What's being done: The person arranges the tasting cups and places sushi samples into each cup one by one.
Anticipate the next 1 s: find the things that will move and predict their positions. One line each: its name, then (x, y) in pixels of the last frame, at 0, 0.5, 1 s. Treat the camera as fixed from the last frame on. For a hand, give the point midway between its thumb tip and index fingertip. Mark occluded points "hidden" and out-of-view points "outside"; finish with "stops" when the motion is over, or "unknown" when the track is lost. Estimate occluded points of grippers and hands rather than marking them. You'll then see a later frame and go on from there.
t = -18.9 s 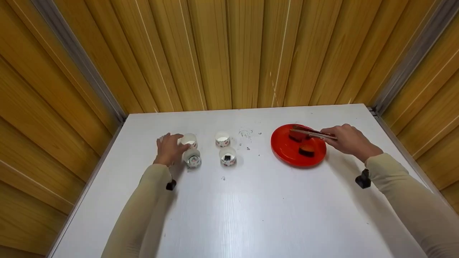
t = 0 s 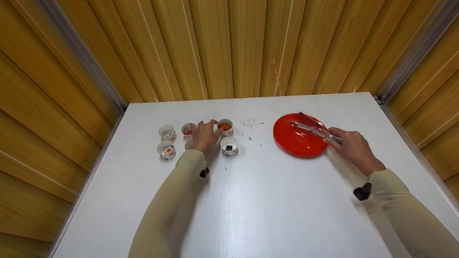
metal tongs: (317, 128) (326, 136) (328, 138)
right hand: (331, 138) (339, 146) (340, 148)

